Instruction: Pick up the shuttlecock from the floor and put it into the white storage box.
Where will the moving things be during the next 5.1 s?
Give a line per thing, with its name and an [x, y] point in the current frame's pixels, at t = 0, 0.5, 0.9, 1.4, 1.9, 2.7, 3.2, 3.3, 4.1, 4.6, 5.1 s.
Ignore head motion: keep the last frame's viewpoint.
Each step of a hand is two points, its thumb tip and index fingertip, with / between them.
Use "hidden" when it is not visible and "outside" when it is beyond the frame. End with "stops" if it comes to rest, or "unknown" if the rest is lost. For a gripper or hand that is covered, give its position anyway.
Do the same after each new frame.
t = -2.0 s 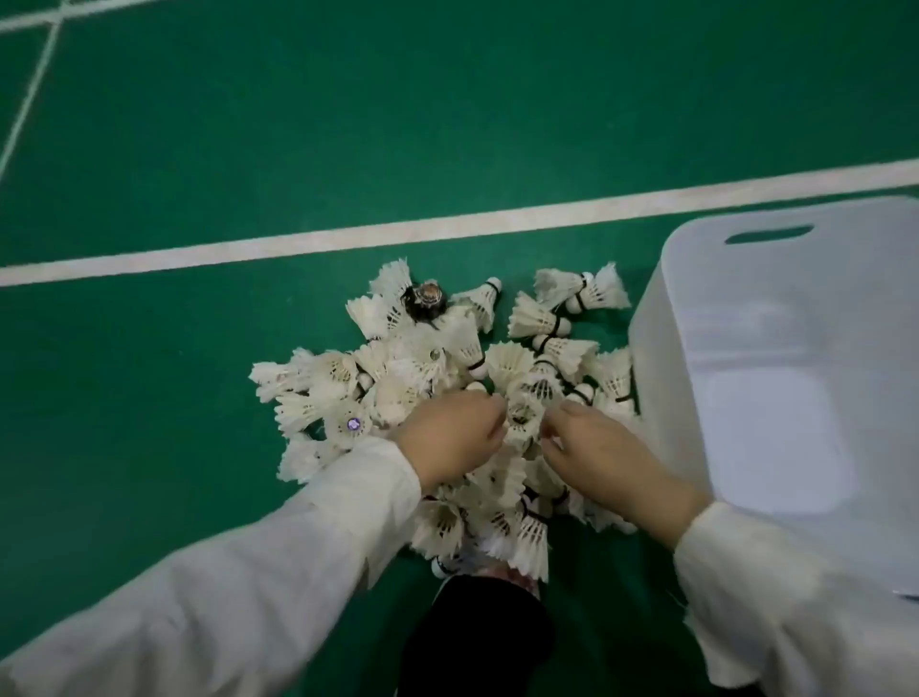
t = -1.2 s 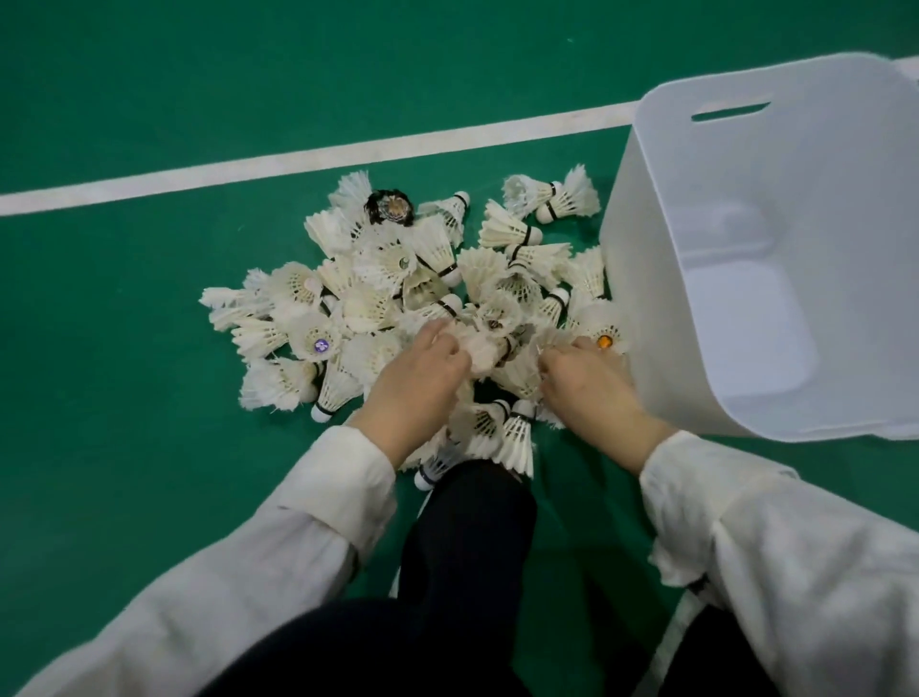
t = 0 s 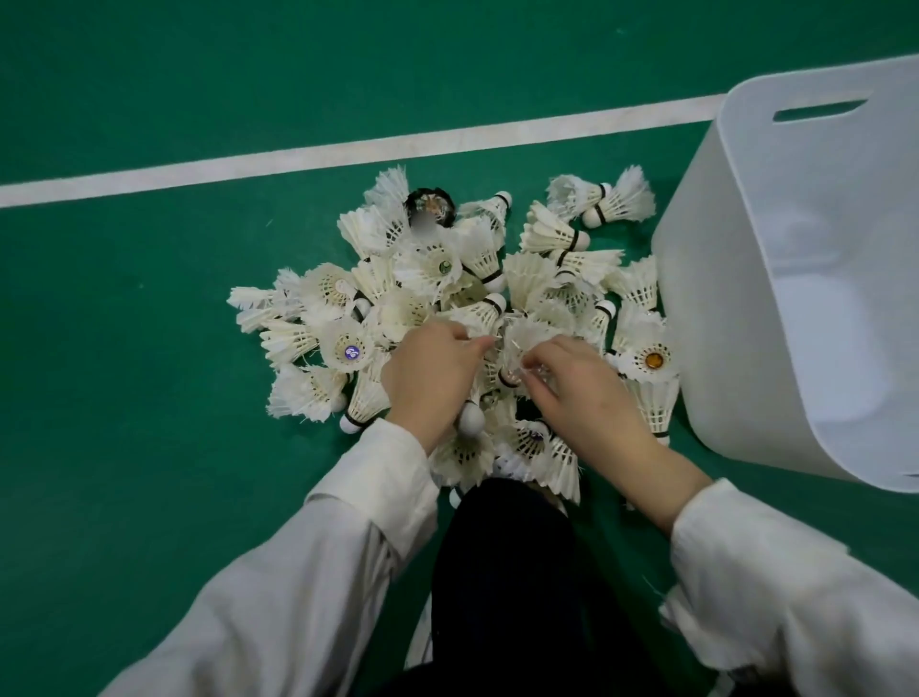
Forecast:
white feather shuttlecock: [528, 349] [697, 208] [875, 399] [851, 445] [711, 299] [750, 294] [784, 291] stops
white feather shuttlecock: [475, 316] [568, 228] [828, 287] [808, 307] [728, 300] [730, 258] [887, 277] [800, 329] [807, 309] [812, 292] [812, 292]
white feather shuttlecock: [470, 407] [504, 357] [690, 366] [695, 402] [656, 383] [659, 372] [684, 241] [683, 259] [761, 267] outside [811, 307]
left hand: [491, 325]/[471, 332] [550, 230]/[537, 243] [891, 228]/[845, 232] [844, 270]/[822, 271] [756, 268]/[742, 271] [788, 239]/[761, 248] [699, 251]/[682, 253] [691, 274]/[684, 279] [765, 276]/[732, 277] [614, 355]/[600, 355] [601, 383]/[580, 379]
right hand: [525, 364]/[520, 359] [711, 232]/[699, 230] [902, 394]/[883, 389] [879, 425]/[867, 427] [728, 281]/[715, 276] [722, 295]/[729, 185] [887, 287]/outside [810, 334]/[844, 309] [805, 256]/[787, 184] outside [834, 295]/[833, 305]

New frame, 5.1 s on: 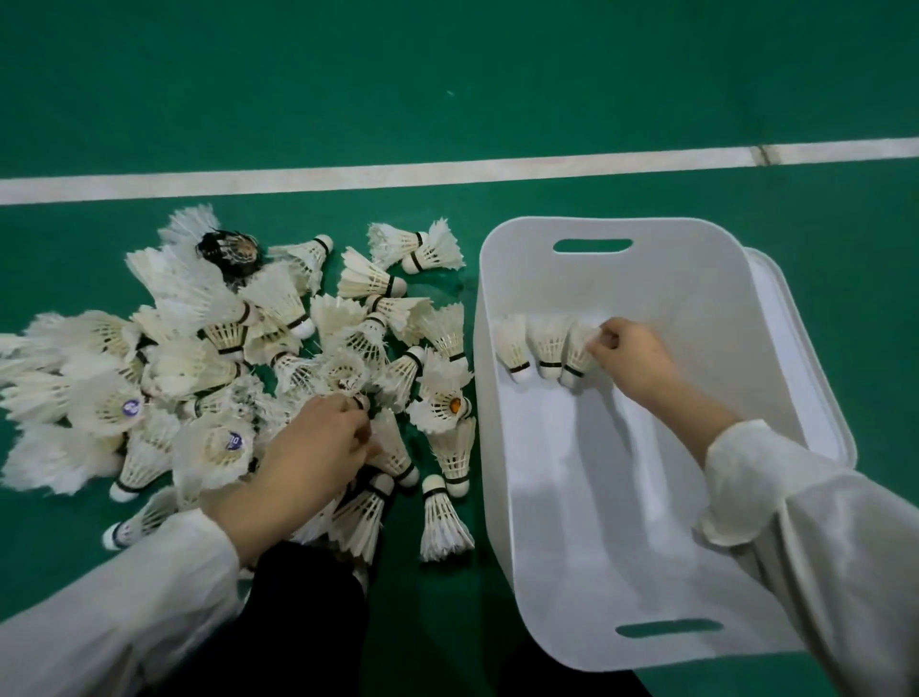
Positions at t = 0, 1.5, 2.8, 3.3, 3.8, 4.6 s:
white shuttlecock with orange sticker: [442, 400] [385, 387] [537, 218] [624, 355] [619, 342] [620, 338]
white shuttlecock with purple sticker: [215, 450] [215, 450] [335, 312] [449, 379] [457, 382] [595, 233]
white feather shuttlecock: hidden [119, 395] hidden [412, 315] [406, 331] [334, 287]
left hand: [386, 433]/[371, 429] [53, 415]/[115, 391] [304, 261]/[285, 281] [452, 337]/[423, 357] [450, 342]/[430, 356] [320, 264]/[333, 257]
right hand: [598, 343]/[596, 352] [407, 379]/[396, 379] [554, 216]/[543, 225] [637, 343]/[631, 355] [634, 345]/[627, 306] [605, 244]/[604, 246]

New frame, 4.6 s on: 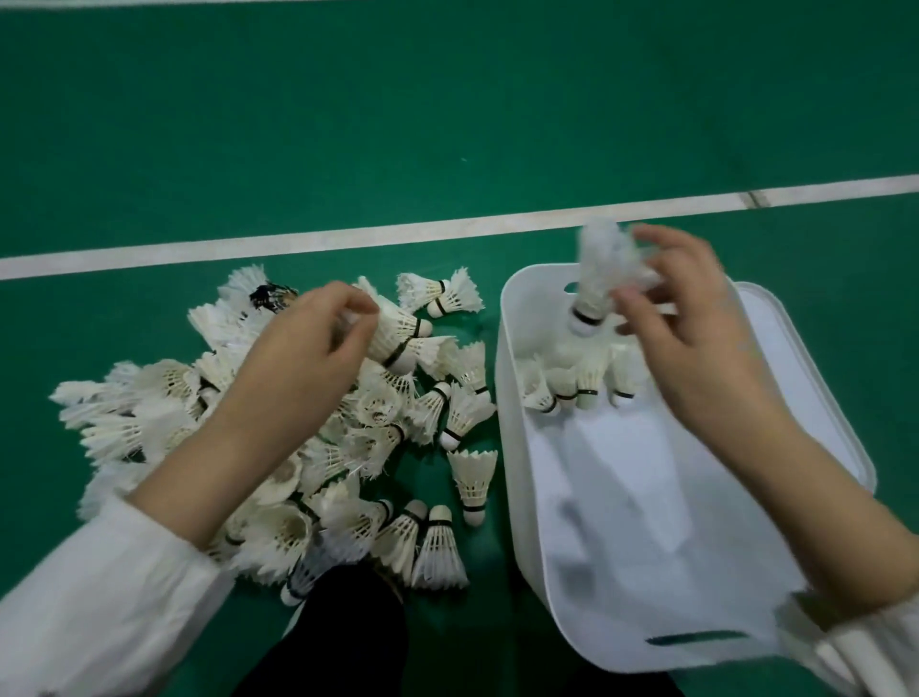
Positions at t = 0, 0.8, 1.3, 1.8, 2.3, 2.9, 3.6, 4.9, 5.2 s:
white shuttlecock with purple sticker: [603, 276] [534, 413] hidden hidden hidden [540, 411] stops
white feather shuttlecock: [388, 328] [435, 407] [415, 417] [401, 395] [424, 355] [577, 421] hidden [605, 418] [605, 418]
white feather shuttlecock: hidden hidden hidden [355, 446] [347, 404] [455, 406] [460, 412] [629, 430] [641, 422]
left hand: [378, 310]/[386, 304] [450, 410]/[442, 410] [424, 401]/[420, 393] [360, 448]/[348, 458] [343, 418]/[334, 430] [453, 419]/[434, 418] [455, 422]/[445, 421] [389, 431]/[386, 410] [385, 430]/[373, 431]
right hand: [613, 285]/[612, 286] [526, 412]/[524, 397] [418, 400]/[393, 356] [399, 400]/[407, 402] [424, 365]/[424, 361] [598, 420]/[590, 420] [535, 378]/[526, 353] [647, 423]/[644, 428] [616, 397]/[612, 378]

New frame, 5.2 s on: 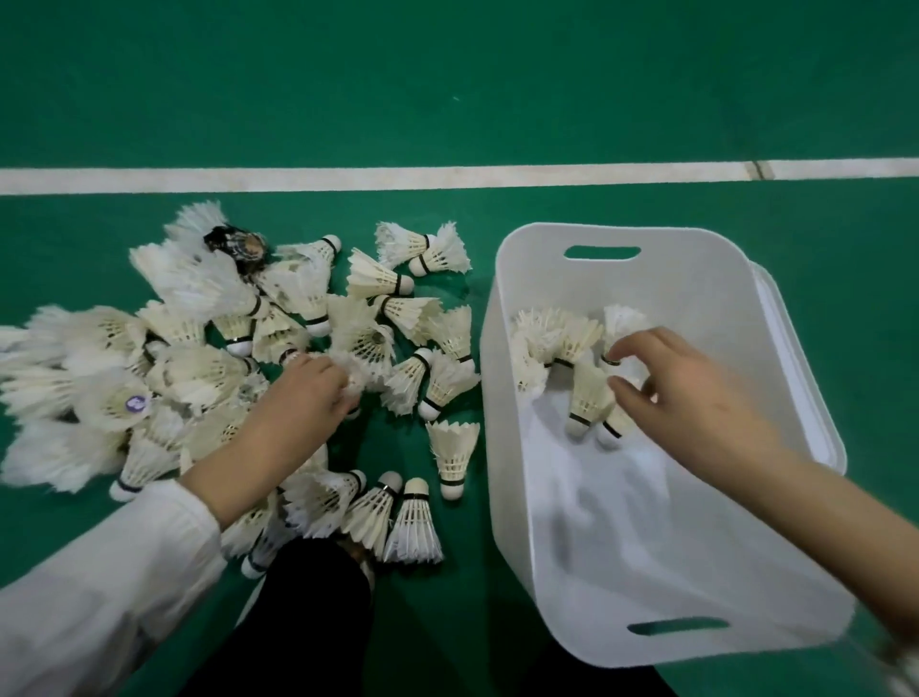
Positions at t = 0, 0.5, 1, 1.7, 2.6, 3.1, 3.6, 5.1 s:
white shuttlecock with purple sticker: [528, 374] [528, 374] [528, 374] [528, 374] [528, 374] [528, 374] [528, 374] [526, 412]
white feather shuttlecock: [408, 379] [406, 368] [397, 354] [384, 325] [648, 396] [600, 388] [564, 380] [562, 373]
white feather shuttlecock: [366, 349] [366, 349] [321, 296] [362, 328] [454, 394] [455, 392] [465, 392] [391, 399]
left hand: [353, 398]/[339, 398] [232, 388]/[224, 385] [343, 373]/[341, 329] [328, 335]/[315, 331] [442, 397]/[417, 392] [442, 395]/[417, 390] [453, 391]/[428, 388] [397, 401]/[401, 385]
right hand: [608, 377]/[604, 355] [403, 415]/[389, 397] [420, 380]/[406, 374] [391, 325]/[383, 327] [654, 415]/[648, 415] [619, 388]/[611, 388] [568, 380]/[560, 360] [524, 435]/[523, 435]

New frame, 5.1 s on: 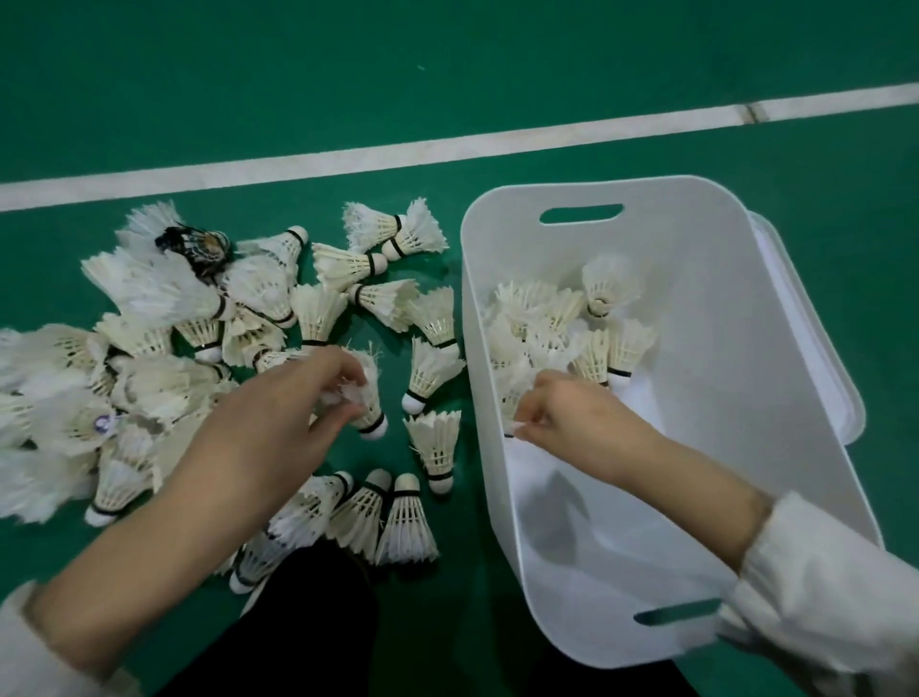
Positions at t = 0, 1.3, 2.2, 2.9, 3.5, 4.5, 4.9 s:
white feather shuttlecock: [360, 395] [384, 383] [437, 370] [531, 404] [562, 405] stops
white shuttlecock with purple sticker: [312, 507] [312, 507] [312, 507] [311, 504] [311, 500] [325, 409] [338, 358]
left hand: [364, 397]/[367, 379] [397, 398]/[392, 391] [435, 380]/[435, 358] [377, 474]/[378, 462] [304, 501]/[324, 468] [220, 460]/[221, 462] [211, 436]/[205, 453]
right hand: [513, 420]/[514, 420] [551, 419]/[528, 416] [438, 381]/[415, 343] [562, 409]/[573, 414] [454, 394]/[464, 389] [319, 433]/[338, 387] [338, 415]/[304, 348]

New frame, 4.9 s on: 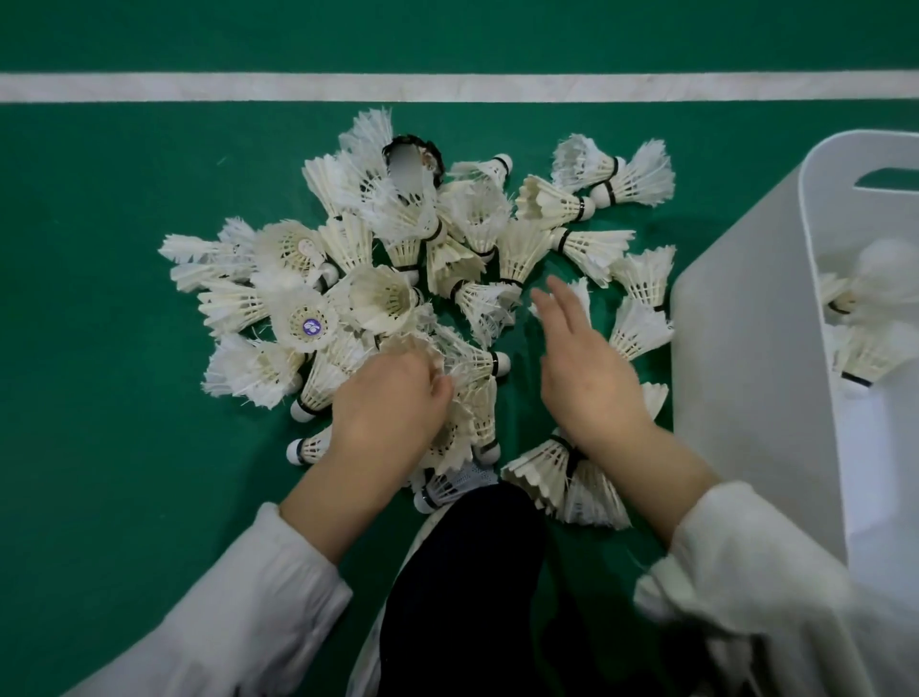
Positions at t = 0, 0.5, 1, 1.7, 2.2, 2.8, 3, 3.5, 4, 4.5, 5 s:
white shuttlecock with purple sticker: [564, 303] [571, 300] [570, 315] [668, 251] [628, 276] outside outside [897, 393] outside outside outside
white shuttlecock with green sticker: [485, 308] [485, 308] [493, 309] [525, 262] [495, 255] [807, 273] [834, 326] [886, 370] [917, 362] outside [867, 296]
white feather shuttlecock: [415, 356] [433, 393] [463, 383] [463, 357] [441, 345] [689, 388] [719, 454] [795, 479] [831, 451] outside outside
left hand: [445, 359]/[427, 374] [426, 306]/[405, 365] [491, 312]/[471, 278] [507, 255]/[501, 280] [469, 235]/[463, 264] [894, 235]/[839, 244] [915, 301]/[882, 322] outside outside outside outside
right hand: [557, 363]/[535, 287] [576, 321]/[573, 317] [568, 337]/[559, 331] [606, 251]/[605, 294] [588, 313]/[598, 301] outside outside outside/[904, 380] outside outside [909, 304]/[887, 291]

